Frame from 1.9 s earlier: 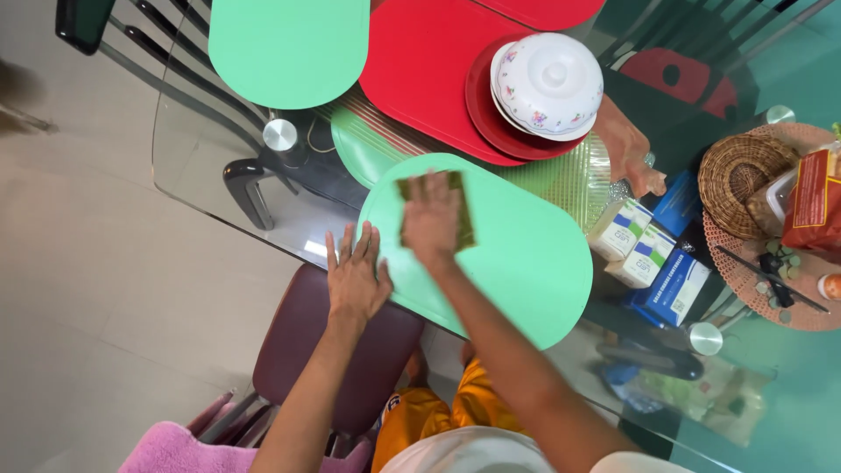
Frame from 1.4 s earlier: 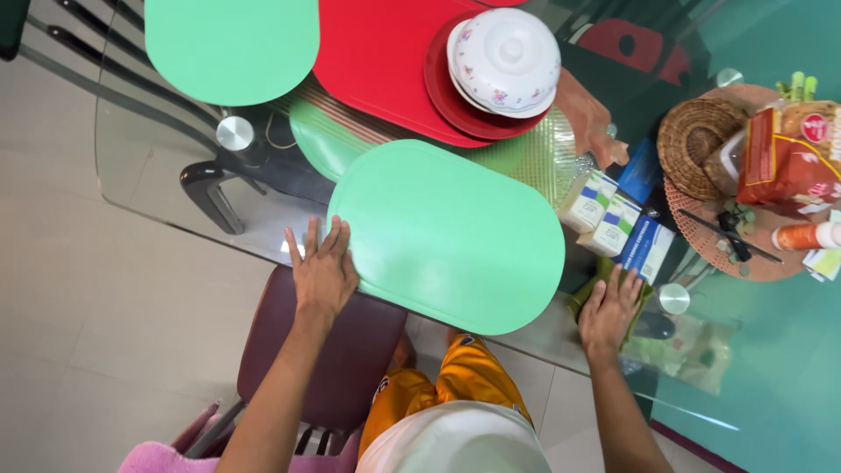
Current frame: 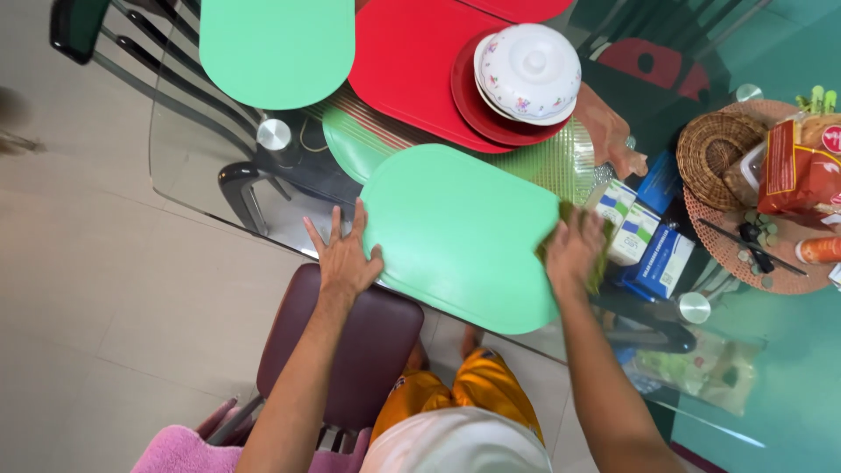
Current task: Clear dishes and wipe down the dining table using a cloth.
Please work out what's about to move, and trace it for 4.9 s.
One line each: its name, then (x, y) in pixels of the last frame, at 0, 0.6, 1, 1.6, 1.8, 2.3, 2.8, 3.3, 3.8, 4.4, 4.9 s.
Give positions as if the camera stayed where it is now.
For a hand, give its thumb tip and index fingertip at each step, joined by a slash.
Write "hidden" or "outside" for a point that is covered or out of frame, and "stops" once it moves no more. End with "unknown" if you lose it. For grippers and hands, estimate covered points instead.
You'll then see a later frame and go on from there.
olive green cloth: (574, 246) (527, 288) (590, 280) (466, 211) (470, 230) (471, 263) (502, 262) (486, 259) (549, 285) (599, 299) (476, 274)
mint green oval placemat: (463, 238) (463, 238) (468, 240) (469, 240) (470, 244) (431, 292) (161, 375) (304, 310) (457, 219) (492, 193) (492, 193)
left hand: (378, 249)/(355, 200) (376, 240)/(359, 207) (406, 226)/(350, 212) (398, 233)/(355, 224) (397, 251)/(340, 254) (351, 336)/(358, 334) (201, 456)/(194, 448) (298, 386)/(291, 380) (403, 272)/(410, 265) (329, 339)/(346, 341) (343, 451)/(315, 451)
right hand: (557, 225)/(573, 207) (511, 285)/(516, 255) (583, 263)/(589, 246) (453, 201)/(454, 187) (458, 222)/(461, 208) (486, 248)/(478, 239) (527, 246)/(511, 236) (508, 244)/(492, 235) (579, 275)/(562, 261) (611, 314)/(622, 285) (444, 289)/(451, 251)

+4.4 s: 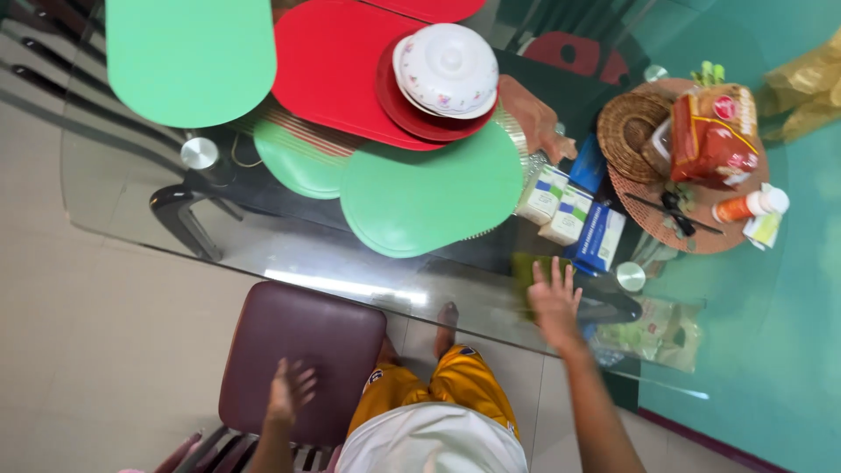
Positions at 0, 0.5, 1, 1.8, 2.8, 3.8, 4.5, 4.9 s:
olive green cloth: (539, 281) (419, 272) (316, 247) (316, 247) (316, 247) (237, 220) (297, 186) (360, 203)
chair with maroon seat: (302, 364) (288, 367) (258, 403) (330, 409) (477, 381) (480, 363) stops
pink towel: (138, 470) (138, 470) (138, 470) outside outside (423, 439) stops
left hand: (281, 358)/(301, 358) (308, 471)/outside outside outside outside (142, 242)/(161, 250) (126, 111)/(130, 89) (183, 125)/(184, 85)
right hand: (548, 293)/(556, 265) (385, 289)/(387, 250) (288, 336)/(290, 294) outside outside/(610, 455) (184, 234)/(185, 200) (261, 170)/(281, 144) (324, 185)/(348, 167)

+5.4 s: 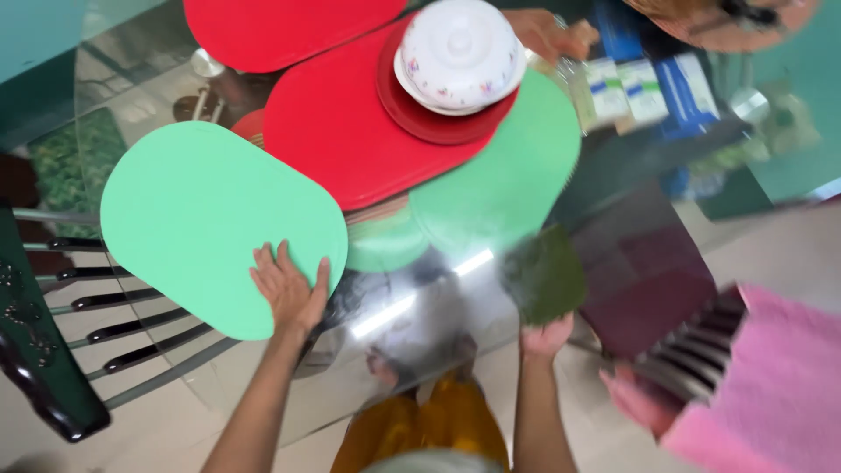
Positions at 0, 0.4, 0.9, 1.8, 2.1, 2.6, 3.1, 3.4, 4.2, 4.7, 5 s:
olive green cloth: (543, 273) (437, 235) (504, 177) (340, 299) (549, 260) (450, 324) (550, 299) (552, 298) (521, 310) (541, 229) (543, 227)
left hand: (327, 262)/(279, 241) (285, 257)/(239, 234) (289, 253)/(244, 230) (294, 255)/(249, 232) (295, 255)/(252, 232) (294, 257)/(251, 233) (293, 260)/(249, 234) (294, 260)/(250, 236) (293, 264)/(253, 236) (266, 283)/(233, 246) (263, 285)/(232, 248)
right hand: (574, 293)/(563, 271) (474, 241)/(458, 228) (469, 249)/(447, 238) (466, 297)/(437, 292) (469, 320)/(437, 316) (485, 332)/(440, 323) (566, 307)/(588, 299) (566, 299)/(571, 292) (509, 335)/(522, 304) (523, 242)/(527, 216) (481, 231)/(499, 204)

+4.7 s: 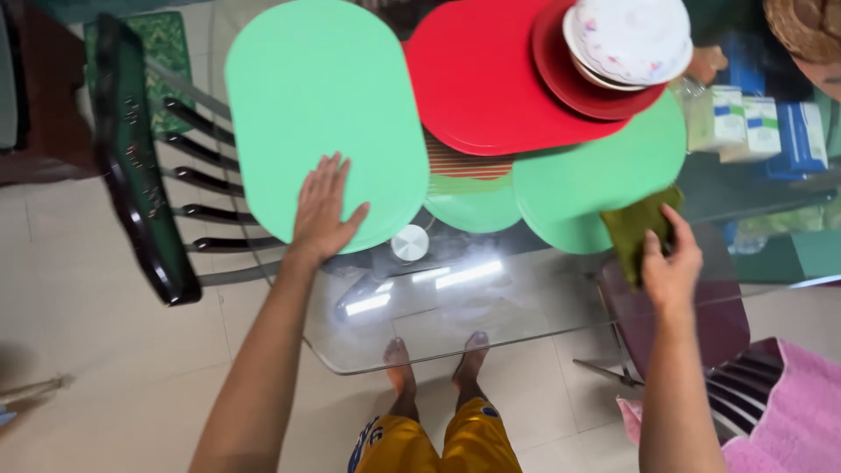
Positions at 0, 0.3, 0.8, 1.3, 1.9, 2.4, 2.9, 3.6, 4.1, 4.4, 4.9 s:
olive green cloth: (640, 230) (633, 231) (422, 252) (536, 215) (451, 252) (398, 149) (340, 186) (347, 39) (392, 142) (363, 228) (486, 176)
mint green oval placemat: (327, 126) (327, 126) (327, 126) (327, 126) (335, 140) (353, 156) (349, 153) (345, 149) (348, 152) stops
left hand: (368, 203)/(345, 157) (365, 204)/(344, 158) (365, 200)/(344, 155) (366, 202)/(346, 155) (364, 213)/(353, 173) (337, 224)/(303, 194) (338, 218)/(278, 198) (337, 213)/(276, 193) (312, 210)/(275, 193) (316, 212)/(277, 194) (331, 213)/(282, 192)
right hand: (645, 229)/(656, 204) (592, 212)/(616, 191) (410, 280)/(421, 239) (519, 221)/(532, 194) (445, 273)/(443, 252) (410, 155)/(398, 147) (344, 194)/(325, 166) (339, 59)/(334, 31) (400, 172)/(376, 148) (385, 231)/(360, 208) (505, 180)/(486, 149)

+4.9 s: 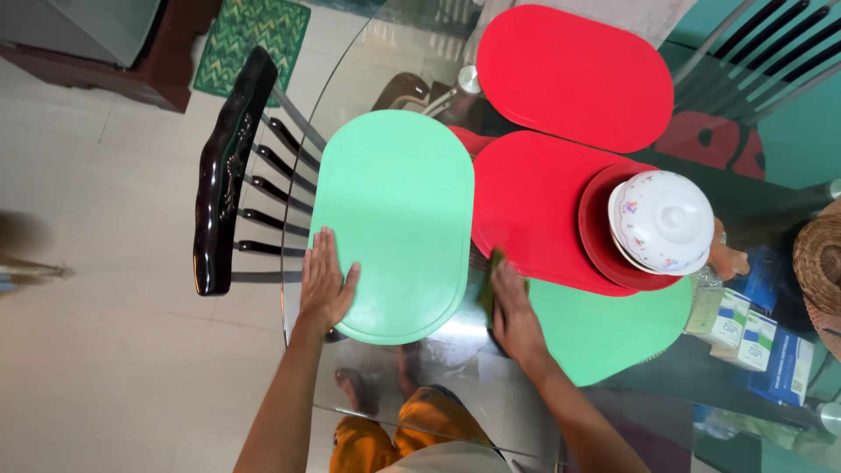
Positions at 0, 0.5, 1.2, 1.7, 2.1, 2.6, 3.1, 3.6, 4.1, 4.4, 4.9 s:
olive green cloth: (495, 286) (435, 359) (422, 422) (523, 397) (554, 410) (607, 414) (382, 404) (315, 285) (318, 163) (334, 97) (390, 39)
mint green oval placemat: (392, 227) (383, 236) outside outside (480, 446) (571, 341) (564, 339) stops
left hand: (357, 262)/(326, 228) (363, 288)/(285, 264) outside outside outside/(416, 467) (489, 392)/(506, 392) outside outside (132, 367)/(149, 370) (88, 277)/(108, 281) (119, 128)/(123, 143)
right hand: (510, 297)/(505, 265) (461, 368)/(440, 343) (429, 438)/(406, 415) (526, 407)/(521, 382) (556, 417)/(548, 391) (598, 430)/(600, 398) (372, 435)/(357, 398) (293, 299)/(304, 261) (287, 168)/(303, 135) (310, 101)/(329, 73) (365, 32)/(393, 16)

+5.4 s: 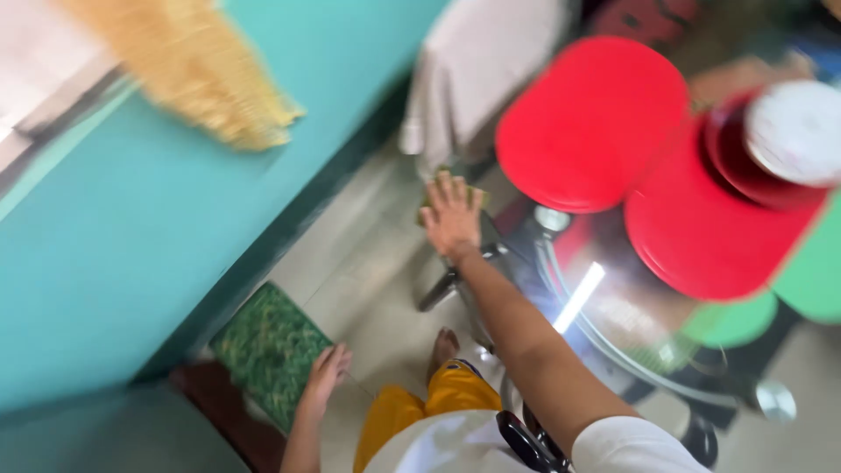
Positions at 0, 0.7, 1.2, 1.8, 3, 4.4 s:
olive green cloth: (449, 200) (742, 414) (564, 265) (709, 330) (640, 349) (611, 189)
red oval placemat: (591, 125) (591, 125) (591, 125) (591, 125) (591, 125) (530, 185)
left hand: (338, 349)/(344, 350) (452, 199)/(457, 194) (471, 204)/(473, 202) (492, 194)/(495, 191) (535, 211)/(537, 203) (476, 224)/(459, 165)
right hand: (424, 215)/(431, 184) (719, 398)/(759, 394) (548, 271)/(555, 260) (690, 327)/(720, 316) (629, 350)/(666, 344) (616, 190)/(622, 173)

